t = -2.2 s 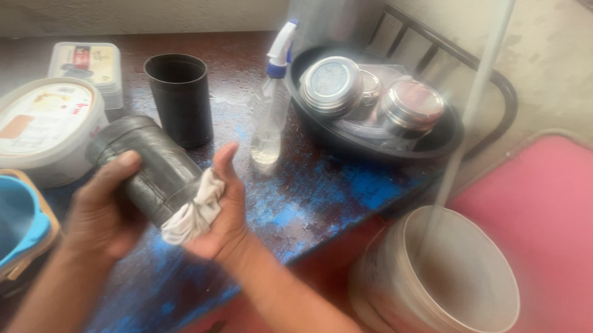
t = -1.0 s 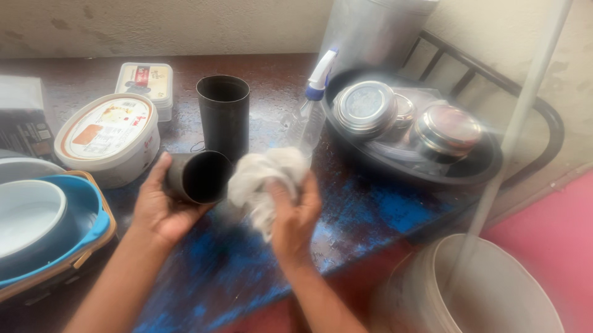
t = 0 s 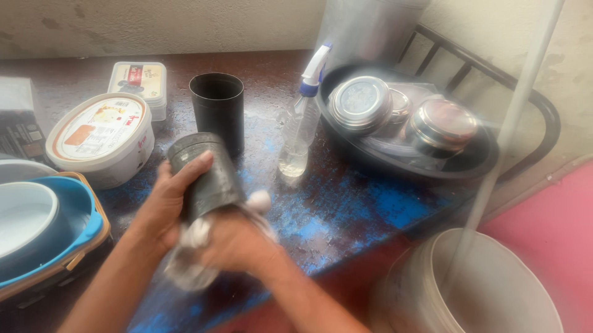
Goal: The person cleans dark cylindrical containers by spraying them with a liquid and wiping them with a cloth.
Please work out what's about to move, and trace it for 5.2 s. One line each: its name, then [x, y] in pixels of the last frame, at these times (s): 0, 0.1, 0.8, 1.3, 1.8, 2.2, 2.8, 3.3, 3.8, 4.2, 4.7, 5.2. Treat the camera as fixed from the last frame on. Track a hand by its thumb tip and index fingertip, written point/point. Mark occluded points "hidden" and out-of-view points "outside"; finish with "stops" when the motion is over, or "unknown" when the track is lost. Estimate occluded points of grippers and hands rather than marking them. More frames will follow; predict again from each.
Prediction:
smaller dark metal cylinder: [207, 178] [199, 179] [186, 181] [186, 185] [185, 180] [206, 192] [211, 192] [197, 190] [194, 177] [139, 158] [208, 182] [171, 168]
white cloth: [208, 245] [237, 231] [271, 186] [222, 199] [224, 196] [264, 204] [270, 216] [261, 210] [227, 250] [242, 210] [240, 240] [220, 229]
left hand: [212, 153]/[214, 147] [206, 163]/[172, 152] [152, 162]/[185, 170] [174, 160]/[196, 168] [176, 157]/[192, 163] [210, 173]/[179, 174] [210, 167]/[191, 162] [199, 164]/[170, 156] [191, 165]/[201, 154] [98, 136]/[133, 134] [196, 174]/[218, 175] [119, 150]/[177, 152]
right hand: [179, 254]/[181, 218] [187, 255]/[189, 232] [280, 174]/[282, 163] [200, 205]/[214, 199] [223, 204]/[213, 192] [208, 205]/[201, 194] [206, 199]/[199, 187] [196, 191]/[185, 184] [205, 211]/[205, 185] [266, 196]/[261, 185] [168, 252]/[187, 198] [229, 193]/[222, 184]

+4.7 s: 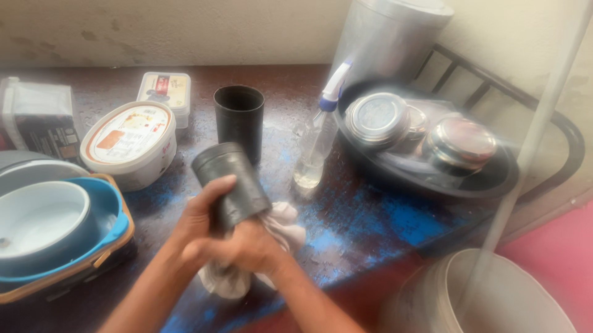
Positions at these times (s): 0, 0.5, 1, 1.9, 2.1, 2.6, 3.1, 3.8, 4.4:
smaller dark metal cylinder: [232, 185] [197, 170] [191, 172] [216, 175] [245, 185] [221, 183] [224, 165] [207, 176] hidden
white cloth: [259, 242] [242, 230] [226, 223] [236, 218] [250, 232] [229, 238] [217, 238] [243, 210] [202, 211]
left hand: [223, 176]/[241, 179] [154, 151]/[204, 155] [150, 162]/[200, 164] [201, 166]/[234, 178] [201, 217]/[243, 172] [223, 182]/[246, 169] [206, 161]/[229, 172] [208, 187]/[194, 158] [197, 184]/[199, 166]
right hand: [195, 249]/[211, 199] [253, 196]/[246, 187] [221, 210]/[222, 212] [225, 201]/[227, 199] [209, 225]/[218, 211] [196, 259]/[207, 205] [211, 238]/[208, 214] [234, 168]/[240, 160] [222, 180]/[230, 170]

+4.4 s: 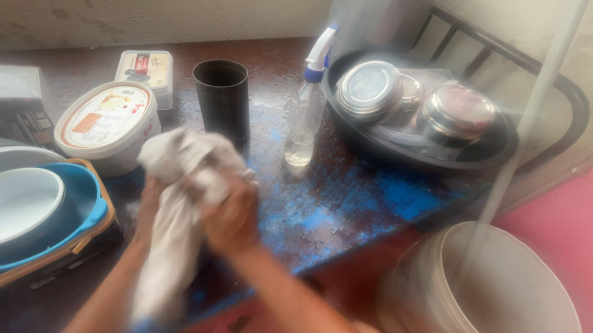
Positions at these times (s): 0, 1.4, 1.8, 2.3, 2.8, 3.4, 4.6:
smaller dark metal cylinder: hidden hidden hidden [187, 193] [203, 182] [183, 198] [180, 191]
white cloth: [183, 199] [203, 181] [194, 185] [203, 202] [229, 198] [217, 209] [210, 200]
left hand: [179, 172]/[181, 154] [173, 170]/[187, 169] [167, 177]/[197, 177] [178, 181]/[201, 175] [179, 193]/[195, 186] [165, 176]/[192, 177] [172, 179]/[195, 175]
right hand: [203, 166]/[211, 156] [213, 182]/[214, 163] [203, 182]/[201, 166] [222, 166]/[211, 165] [247, 148]/[240, 155] [215, 173]/[211, 177] [229, 164]/[227, 182]

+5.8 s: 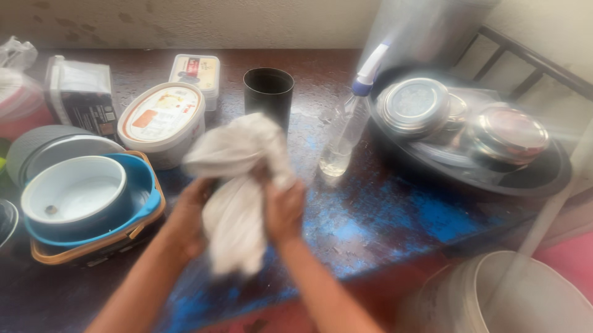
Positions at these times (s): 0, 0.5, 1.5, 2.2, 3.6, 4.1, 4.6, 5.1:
smaller dark metal cylinder: [236, 183] [233, 188] [241, 190] [196, 136] [396, 196] [390, 193] stops
larger dark metal cylinder: [269, 98] [269, 98] [269, 98] [269, 98] [269, 98] [278, 98] [261, 127] [249, 111]
white cloth: [239, 185] [261, 179] [288, 202] [257, 212] [243, 197] [245, 207] [249, 225] [244, 222]
left hand: [206, 170]/[231, 167] [222, 172]/[248, 177] [215, 168]/[242, 173] [205, 145]/[142, 109] [401, 219]/[389, 156] [288, 104]/[250, 50] [258, 165]/[254, 152] [241, 141]/[233, 143]
right hand: [257, 164]/[261, 166] [267, 173]/[274, 166] [283, 151]/[278, 146] [304, 160]/[267, 162] [266, 165]/[264, 165] [254, 176]/[260, 168] [256, 180]/[262, 166] [242, 188]/[266, 155]

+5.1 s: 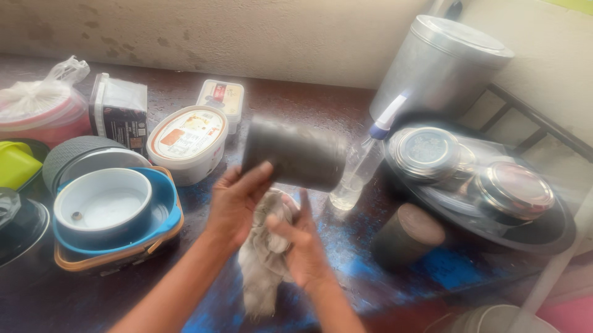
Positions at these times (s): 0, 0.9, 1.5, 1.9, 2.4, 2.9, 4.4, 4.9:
larger dark metal cylinder: [294, 155] [281, 151] [265, 165] [254, 192] [259, 205] [246, 199] [260, 193] [257, 208]
white cloth: [265, 252] [270, 263] [285, 264] [291, 221] [290, 233] [286, 230] [287, 235] [292, 221]
left hand: [273, 173]/[264, 174] [256, 168]/[285, 178] [225, 153]/[236, 153] [223, 165]/[243, 164] [244, 168]/[268, 184] [232, 163]/[269, 175] [261, 166]/[260, 153] [260, 181]/[270, 179]
right hand: [270, 220]/[291, 186] [279, 221]/[304, 200] [333, 237]/[330, 226] [300, 211]/[300, 197] [295, 213]/[305, 196] [296, 208]/[300, 193] [305, 189]/[299, 185] [295, 189]/[288, 188]

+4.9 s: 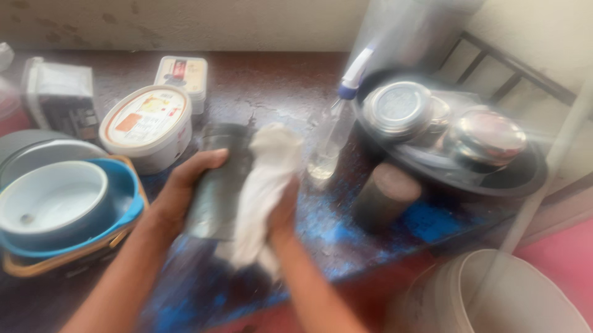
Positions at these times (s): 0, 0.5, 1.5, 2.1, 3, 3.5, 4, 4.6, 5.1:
larger dark metal cylinder: [221, 182] [236, 194] [231, 179] [230, 165] [241, 171] [244, 184] [223, 178] [210, 172] [242, 180]
white cloth: [265, 194] [286, 192] [274, 183] [246, 213] [266, 201] [286, 192] [263, 197] [244, 195] [283, 187]
left hand: [224, 155]/[237, 153] [225, 163]/[248, 176] [214, 156]/[236, 161] [221, 156]/[244, 169] [242, 164]/[244, 163] [223, 166]/[248, 171] [206, 162]/[237, 169] [195, 157]/[230, 166] [227, 163]/[242, 163]
right hand: [264, 161]/[258, 162] [277, 164]/[266, 161] [288, 152]/[276, 146] [266, 198]/[262, 182] [278, 165]/[274, 153] [301, 152]/[283, 151] [272, 166]/[266, 157] [262, 179]/[263, 165] [287, 162]/[280, 153]

